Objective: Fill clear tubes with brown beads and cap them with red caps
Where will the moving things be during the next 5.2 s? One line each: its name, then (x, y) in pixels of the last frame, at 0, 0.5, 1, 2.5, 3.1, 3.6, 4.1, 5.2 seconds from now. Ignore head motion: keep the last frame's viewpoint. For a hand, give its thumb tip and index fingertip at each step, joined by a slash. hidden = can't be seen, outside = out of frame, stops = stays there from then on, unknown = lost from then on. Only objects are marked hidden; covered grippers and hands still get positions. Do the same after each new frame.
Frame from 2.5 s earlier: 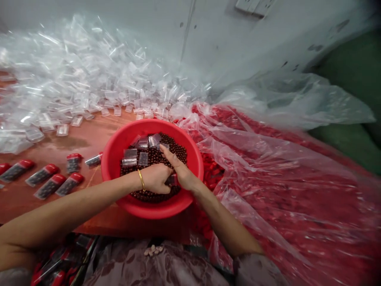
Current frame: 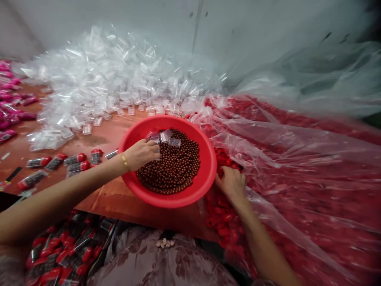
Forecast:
clear plastic tube: (152, 148) (170, 165) (186, 145) (175, 162) (180, 170) (160, 159) hidden hidden
red cap: hidden (243, 170) (246, 175) (180, 161) (186, 170) (169, 158) hidden hidden
left hand: (153, 157)/(155, 158) (172, 164)/(170, 169) (187, 153)/(187, 148) (182, 171)/(180, 169) (185, 177)/(183, 172) (165, 162)/(159, 161) unknown
right hand: (216, 172)/(220, 172) (232, 174)/(232, 170) (239, 175)/(234, 173) (185, 167)/(180, 153) (192, 140)/(178, 137) (215, 142)/(199, 135) (223, 176)/(221, 173) (223, 176)/(223, 173)

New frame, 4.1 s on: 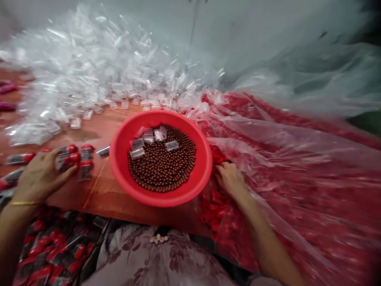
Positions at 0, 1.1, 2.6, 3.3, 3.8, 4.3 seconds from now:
clear plastic tube: hidden (145, 161) (179, 154) (180, 156) (177, 154) (173, 150)
red cap: hidden (221, 173) (212, 147) (211, 141) (194, 158) (187, 144)
right hand: (216, 172)/(214, 169) (216, 173)/(217, 170) (203, 149)/(205, 149) (201, 139)/(203, 144) (192, 159)/(194, 159) (191, 151)/(185, 137)

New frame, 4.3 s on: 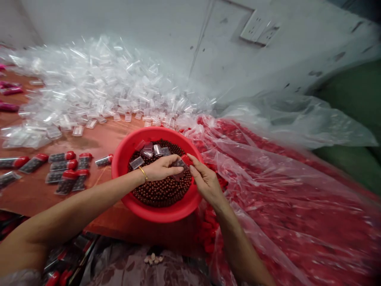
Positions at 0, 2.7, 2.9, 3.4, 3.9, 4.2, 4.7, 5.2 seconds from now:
clear plastic tube: (179, 165) (51, 198) stops
red cap: (186, 160) (64, 199) stops
clear plastic tube: hidden (138, 164) (139, 163) (162, 174) (180, 166) (179, 166) (181, 169) (177, 169)
red cap: hidden hidden hidden (217, 196) (224, 191) (224, 186) (188, 165) (185, 167)
left hand: (188, 171)/(184, 168) (140, 163)/(140, 166) (136, 164)/(138, 163) (161, 179)/(156, 180) (182, 172)/(182, 168) (184, 176)/(183, 167) (188, 180)/(185, 173) (183, 178)/(180, 172)

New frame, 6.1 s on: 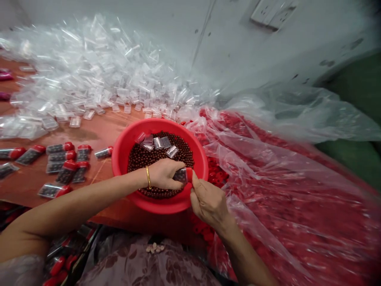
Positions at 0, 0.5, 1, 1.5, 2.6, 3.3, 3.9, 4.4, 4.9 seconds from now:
clear plastic tube: (180, 175) (180, 170) (178, 164) (178, 178) hidden hidden hidden hidden (88, 170)
red cap: (189, 175) (189, 169) (184, 164) (185, 178) hidden hidden hidden hidden (101, 166)
clear plastic tube: hidden hidden hidden hidden hidden (173, 159) (157, 176) (180, 162) (181, 159)
left hand: (182, 184)/(178, 178) (181, 179)/(177, 175) (180, 174)/(178, 171) (179, 183)/(177, 174) unknown
right hand: (196, 186)/(191, 166) (192, 179)/(196, 158) (188, 172)/(183, 155) (188, 145)/(175, 139) (209, 173)/(206, 172) (193, 174)/(192, 171) (193, 174)/(192, 171) (194, 175)/(194, 173) (206, 171)/(198, 166)

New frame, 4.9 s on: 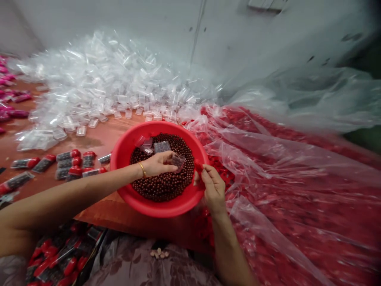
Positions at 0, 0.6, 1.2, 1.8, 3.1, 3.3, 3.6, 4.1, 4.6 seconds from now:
red cap: (199, 168) (184, 160) (183, 160) (182, 160) hidden hidden hidden hidden hidden
clear plastic tube: hidden hidden hidden hidden hidden hidden hidden (162, 162) (174, 158)
red cap: hidden hidden hidden hidden hidden hidden (219, 155) (196, 157) (198, 158)
right hand: (203, 172)/(196, 168) (178, 168)/(179, 161) unknown

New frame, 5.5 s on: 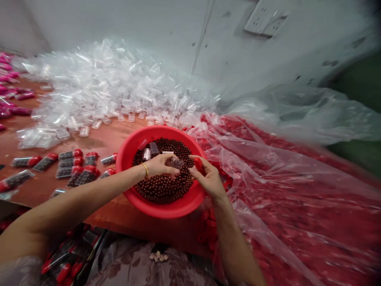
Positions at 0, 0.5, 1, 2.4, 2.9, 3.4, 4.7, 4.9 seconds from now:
clear plastic tube: (176, 163) (176, 163) (176, 162) (178, 173) hidden hidden hidden (87, 177)
red cap: (197, 163) (192, 163) (184, 159) (185, 173) (141, 171) (95, 170) stops
left hand: (183, 175)/(180, 165) (184, 176)/(183, 168) (187, 172)/(183, 167) (184, 179)/(177, 173) unknown
right hand: (189, 168)/(189, 157) (181, 167)/(184, 164) (190, 161)/(182, 152) (205, 148)/(185, 142) (213, 191)/(208, 188) unknown

